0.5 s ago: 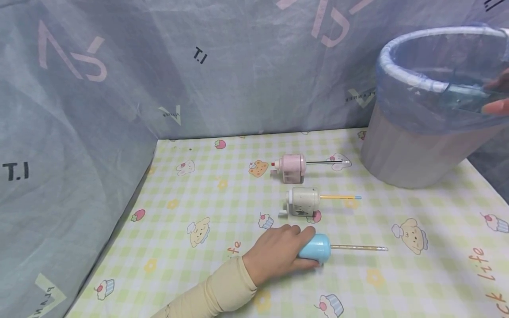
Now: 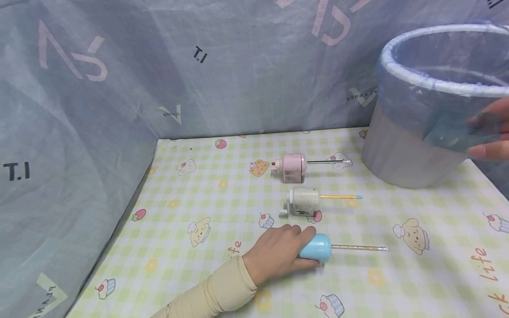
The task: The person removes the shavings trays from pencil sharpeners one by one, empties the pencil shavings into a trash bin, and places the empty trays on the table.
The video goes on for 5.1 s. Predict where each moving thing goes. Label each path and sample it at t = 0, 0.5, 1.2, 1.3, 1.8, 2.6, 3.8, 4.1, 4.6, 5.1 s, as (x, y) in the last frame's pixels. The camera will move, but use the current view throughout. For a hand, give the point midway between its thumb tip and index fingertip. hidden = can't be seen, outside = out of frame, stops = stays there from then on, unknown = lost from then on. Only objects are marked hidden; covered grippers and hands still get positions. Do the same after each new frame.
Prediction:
clear blue shavings tray: hidden (439, 172) (426, 190) (425, 191) (418, 201) (398, 221) (376, 243) (372, 246) (367, 250) (365, 253)

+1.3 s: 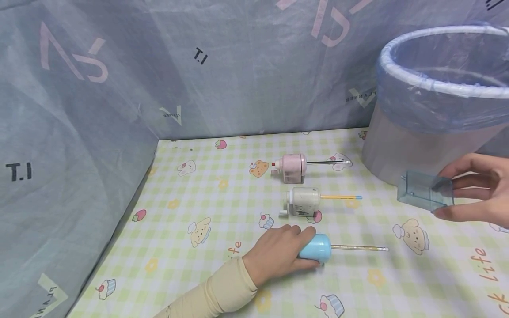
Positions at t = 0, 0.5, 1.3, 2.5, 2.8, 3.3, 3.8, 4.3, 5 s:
clear blue shavings tray: (425, 191) (417, 201) (398, 221) (376, 243) (372, 246) (367, 250) (364, 253) stops
right hand: (438, 196) (430, 206) (411, 228) (389, 248) (384, 251) (376, 255) (373, 258) (371, 258) (387, 245)

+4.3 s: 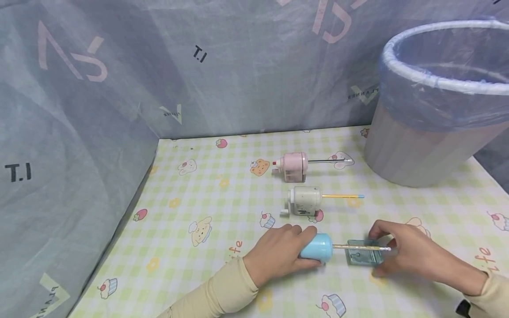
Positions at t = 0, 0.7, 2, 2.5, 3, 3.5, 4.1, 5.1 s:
left hand: (316, 254) (323, 248) (324, 202) (321, 200) (315, 189) (321, 192) (325, 196) (326, 200)
right hand: (373, 258) (389, 245) (362, 188) (363, 190) (353, 195) (321, 205) (320, 208) (323, 212)

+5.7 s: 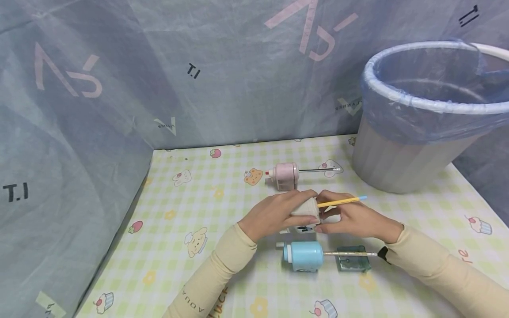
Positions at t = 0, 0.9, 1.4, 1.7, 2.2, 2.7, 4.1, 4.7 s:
cream pencil sharpener with yellow pencil: (305, 212) (306, 211) (306, 212) (306, 212) (306, 213) (305, 212) (286, 206) (289, 208)
clear gray shavings tray: (308, 226) (310, 225) (315, 222) (316, 221) (319, 220) (321, 218) (347, 210) (359, 206)
left hand: (318, 210) (320, 210) (319, 211) (319, 212) (319, 213) (319, 211) (298, 203) (301, 205)
right hand: (316, 221) (317, 221) (321, 221) (321, 221) (322, 221) (322, 219) (357, 212) (371, 209)

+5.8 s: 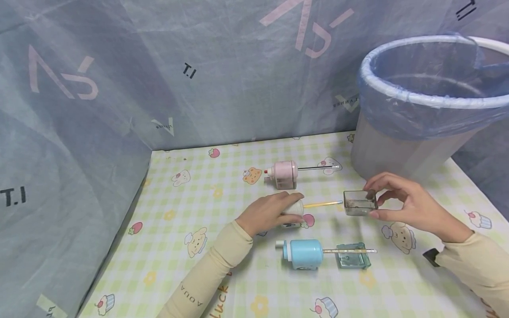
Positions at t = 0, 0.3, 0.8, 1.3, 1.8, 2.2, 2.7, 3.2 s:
clear gray shavings tray: (360, 203) (359, 203) (358, 200) (360, 196) (363, 193) (373, 181) (382, 166) (383, 163)
right hand: (373, 206) (372, 206) (370, 203) (373, 200) (377, 197) (387, 186) (396, 174) (398, 173)

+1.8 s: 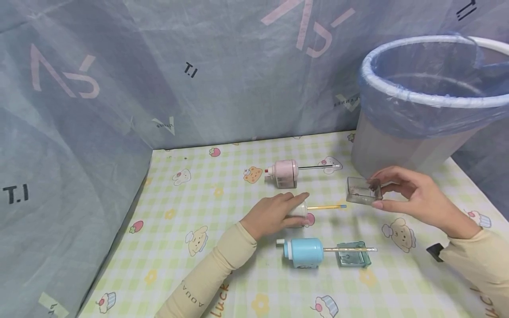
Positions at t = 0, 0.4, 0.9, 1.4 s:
clear gray shavings tray: (363, 192) (373, 180) (382, 165) (383, 162)
right hand: (378, 196) (387, 184) (397, 173) (398, 172)

